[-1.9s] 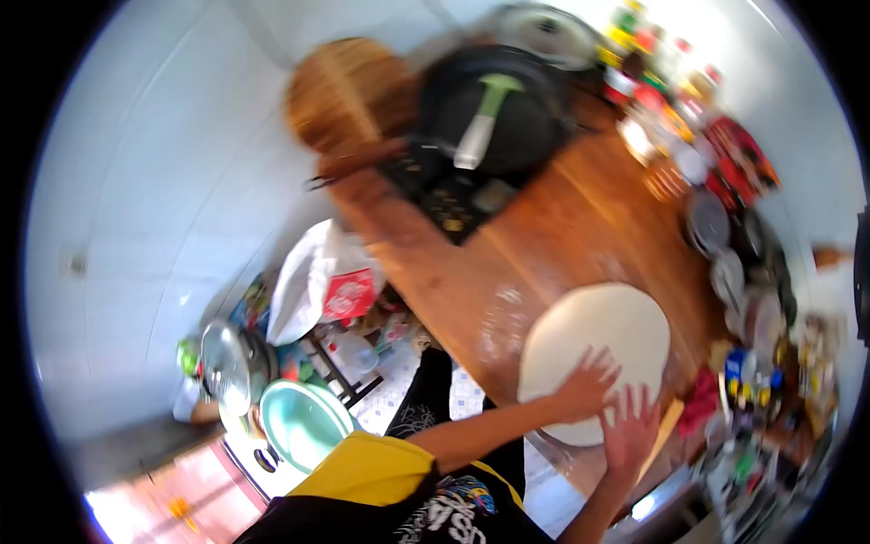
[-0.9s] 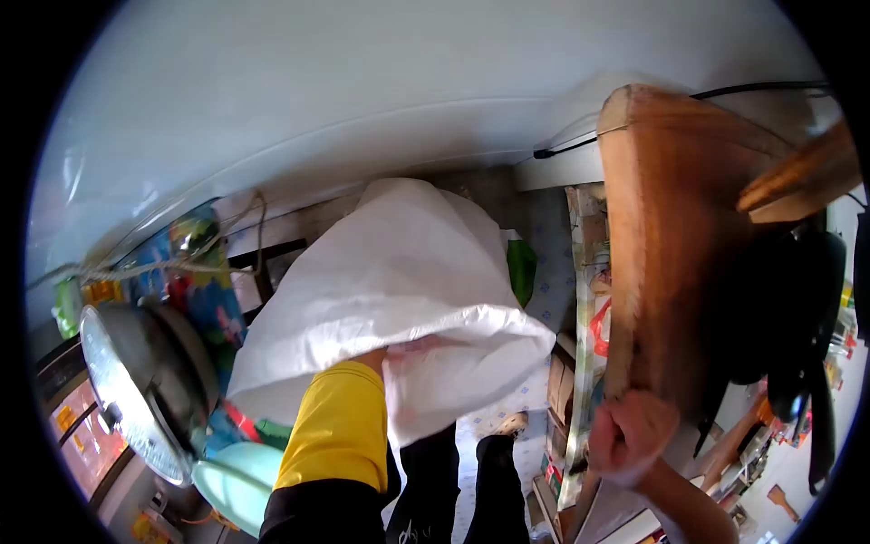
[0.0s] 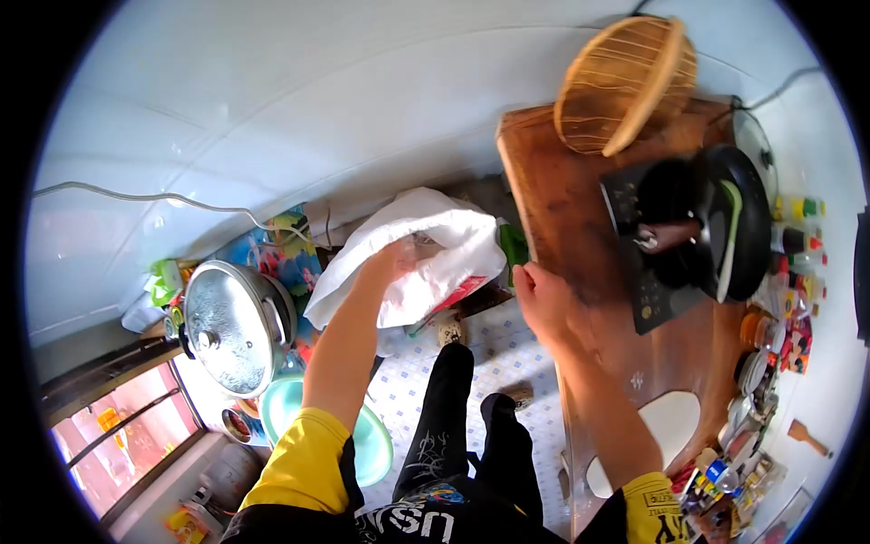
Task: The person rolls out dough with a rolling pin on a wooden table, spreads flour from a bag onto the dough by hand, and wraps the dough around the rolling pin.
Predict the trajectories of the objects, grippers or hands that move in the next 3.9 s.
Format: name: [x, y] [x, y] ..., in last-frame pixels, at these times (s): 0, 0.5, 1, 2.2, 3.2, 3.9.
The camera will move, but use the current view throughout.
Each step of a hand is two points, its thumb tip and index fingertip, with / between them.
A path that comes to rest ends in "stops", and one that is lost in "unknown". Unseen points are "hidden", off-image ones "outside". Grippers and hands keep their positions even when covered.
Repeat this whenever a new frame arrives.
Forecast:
left hand: [400, 236]/[407, 244] [638, 427]/[627, 441] [662, 435]/[676, 422] [627, 467]/[649, 452] [676, 421]/[696, 419] [654, 424]/[677, 417]
right hand: [516, 272]/[525, 284] [618, 495]/[610, 494] [622, 498]/[625, 499] stops

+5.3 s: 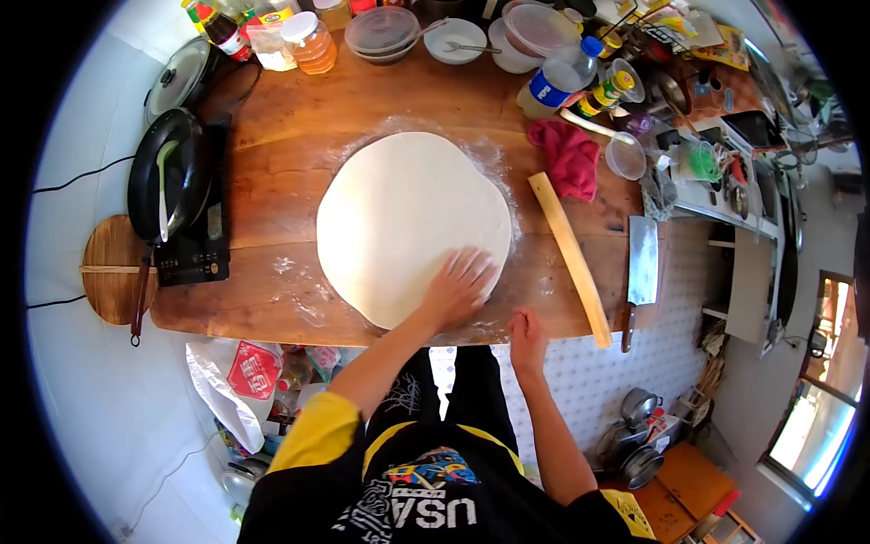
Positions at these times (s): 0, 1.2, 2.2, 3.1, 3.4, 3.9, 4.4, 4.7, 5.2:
short pale wooden rolling pin: [574, 258] [574, 258] [574, 258] [569, 312] [576, 425] [586, 342] [590, 272] [600, 276] hidden
long brown wooden rolling pin: hidden hidden hidden hidden hidden hidden hidden [577, 301] [590, 434]
left hand: [483, 296]/[491, 264] [337, 299]/[331, 275] [382, 239]/[394, 220] [487, 392]/[484, 377] [582, 439]/[577, 436] [565, 301]/[565, 304] [575, 243]/[567, 240] [559, 318]/[559, 314] [582, 454]/[579, 449]
right hand: [519, 314]/[515, 310] [360, 246]/[368, 210] [397, 248]/[381, 210] [576, 379]/[591, 365] [574, 463]/[586, 452] [562, 369]/[565, 361] [584, 265]/[587, 261] [570, 318]/[565, 311] [604, 503]/[608, 498]

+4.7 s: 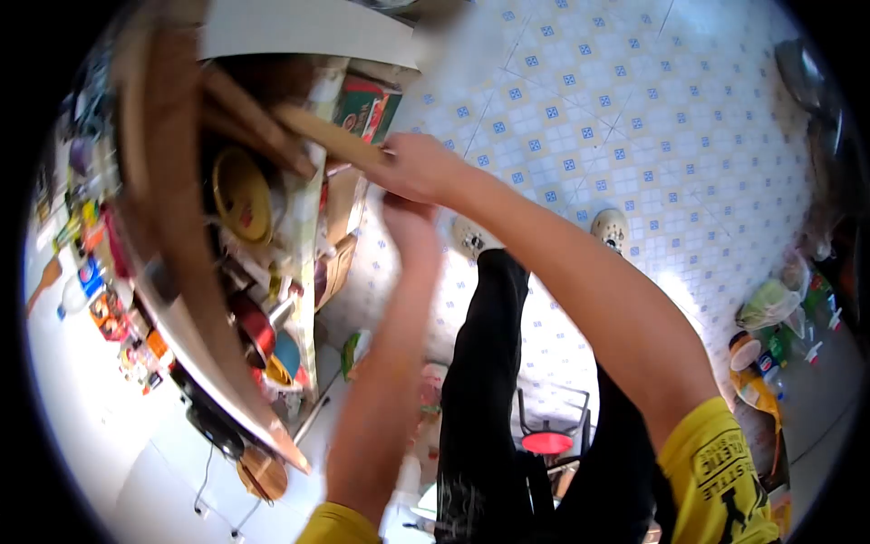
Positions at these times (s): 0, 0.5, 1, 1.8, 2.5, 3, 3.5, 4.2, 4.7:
long brown wooden rolling pin: [340, 141] [643, 478] [240, 474] [271, 414] [270, 410] [282, 395] [275, 405] [274, 407] [283, 394]
red cloth: [114, 245] [114, 245] [114, 245] [114, 245] [114, 249] [92, 217] [104, 135] stops
plastic Pepsi bottle: [83, 286] [83, 286] [83, 286] [83, 286] [83, 286] [83, 286] [83, 286] [82, 306] [59, 242]
left hand: [389, 181]/[402, 163] outside [242, 478]/[243, 466] [261, 415]/[274, 409] [262, 423]/[288, 425] [265, 421]/[288, 419] [264, 423]/[277, 421] [269, 428]/[285, 424] [272, 419]/[286, 414]

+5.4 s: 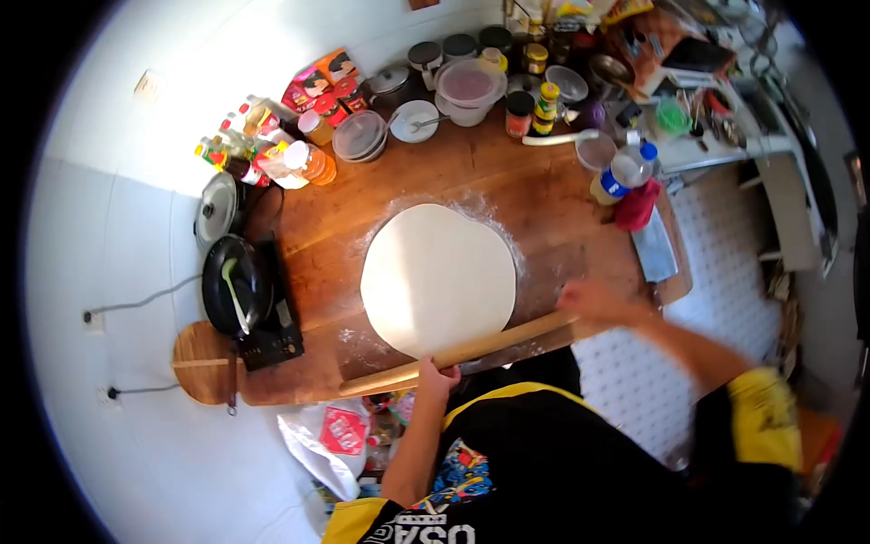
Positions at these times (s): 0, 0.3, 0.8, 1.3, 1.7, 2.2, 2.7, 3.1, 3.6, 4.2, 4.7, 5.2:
sheet of dough: [438, 282] [438, 282] [436, 277] [431, 276] [427, 275] [432, 285] [430, 276] [429, 277] [426, 256] [413, 213] [450, 315] [424, 205]
long brown wooden rolling pin: [459, 354] [465, 352] [460, 341] [452, 337] [443, 325] [439, 318] [440, 315] [443, 326] [427, 286] [402, 214] [445, 315] [411, 202]
left hand: [429, 350]/[438, 352] [430, 349]/[437, 352] [426, 342]/[437, 346] [421, 334]/[432, 338] [432, 349]/[419, 337] [430, 320]/[421, 318] [431, 333]/[429, 307] [445, 346]/[432, 317] [418, 271]/[399, 251] [401, 229]/[390, 200] [441, 313]/[418, 286] [402, 221]/[393, 191]
right hand: [556, 307]/[560, 305] [483, 350]/[481, 352] [482, 332]/[488, 342] [467, 349]/[463, 337] [460, 331]/[460, 323] [449, 308]/[453, 301] [461, 319]/[445, 304] [458, 339]/[449, 316] [424, 267]/[427, 237] [420, 220]/[412, 192] [456, 319]/[454, 284] [434, 211]/[432, 180]

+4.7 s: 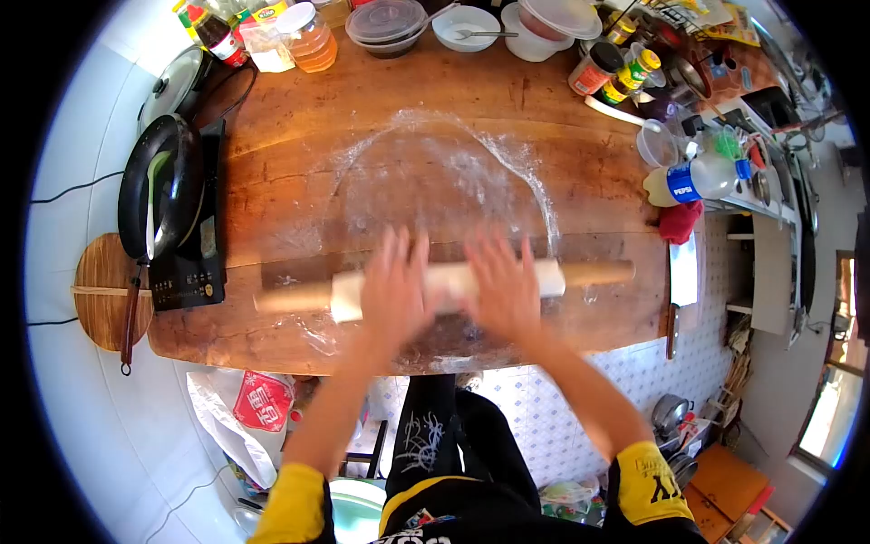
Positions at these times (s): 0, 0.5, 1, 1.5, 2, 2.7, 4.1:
sheet of dough: [447, 287] [448, 132] [446, 287] [446, 182] [439, 124] [395, 202] [465, 244]
long brown wooden rolling pin: [446, 287] [442, 133] [446, 287] [443, 182] [436, 125] [394, 202] [465, 244]
left hand: [442, 282]/[418, 234] [416, 136]/[419, 90] [413, 311]/[406, 263] [437, 170]/[424, 129] [407, 136]/[415, 91] [369, 234]/[353, 192] [452, 228]/[446, 189]
right hand: [458, 296]/[469, 245] [466, 137]/[477, 95] [465, 297]/[460, 256] [446, 180]/[463, 136] [463, 138]/[461, 96] [391, 225]/[410, 179] [472, 252]/[488, 209]

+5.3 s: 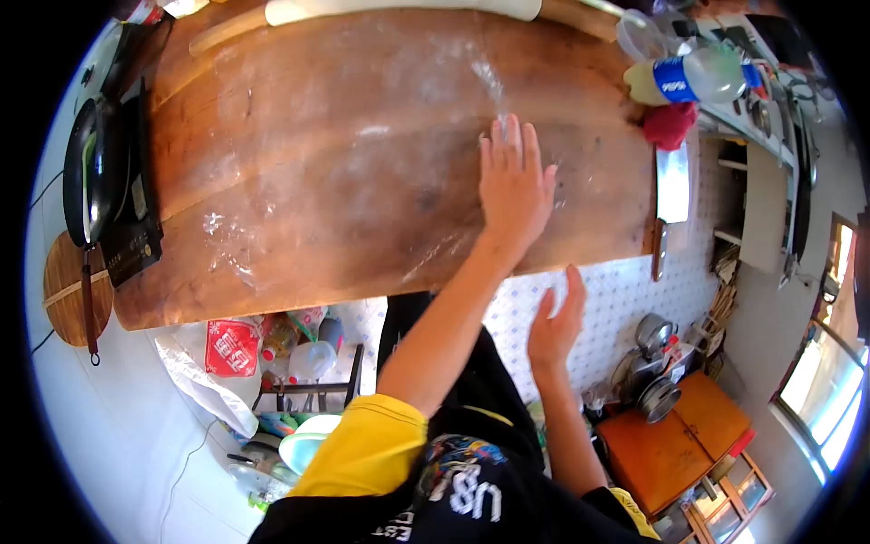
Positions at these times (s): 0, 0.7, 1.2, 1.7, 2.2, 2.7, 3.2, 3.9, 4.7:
sheet of dough: [404, 4] [404, 4] [404, 4] [404, 4] [398, 45] [413, 222] [398, 28] [416, 236] [419, 33]
long brown wooden rolling pin: [404, 4] [404, 4] [404, 4] [404, 4] [395, 46] [415, 222] [391, 30] [419, 243] [414, 34]
left hand: [540, 178]/[515, 135] [264, 252]/[228, 249] [302, 209]/[260, 204] [343, 86]/[316, 48] [315, 52]/[345, 1] [408, 296]/[381, 238] outside [423, 280]/[409, 226] [374, 40]/outside
right hand: [547, 291]/[570, 268] [419, 143]/[466, 117] [338, 186]/[328, 141] [407, 68]/[425, 23] [459, 50]/[436, 2] [433, 273]/[435, 215] outside [451, 274]/[465, 220] [467, 46]/outside

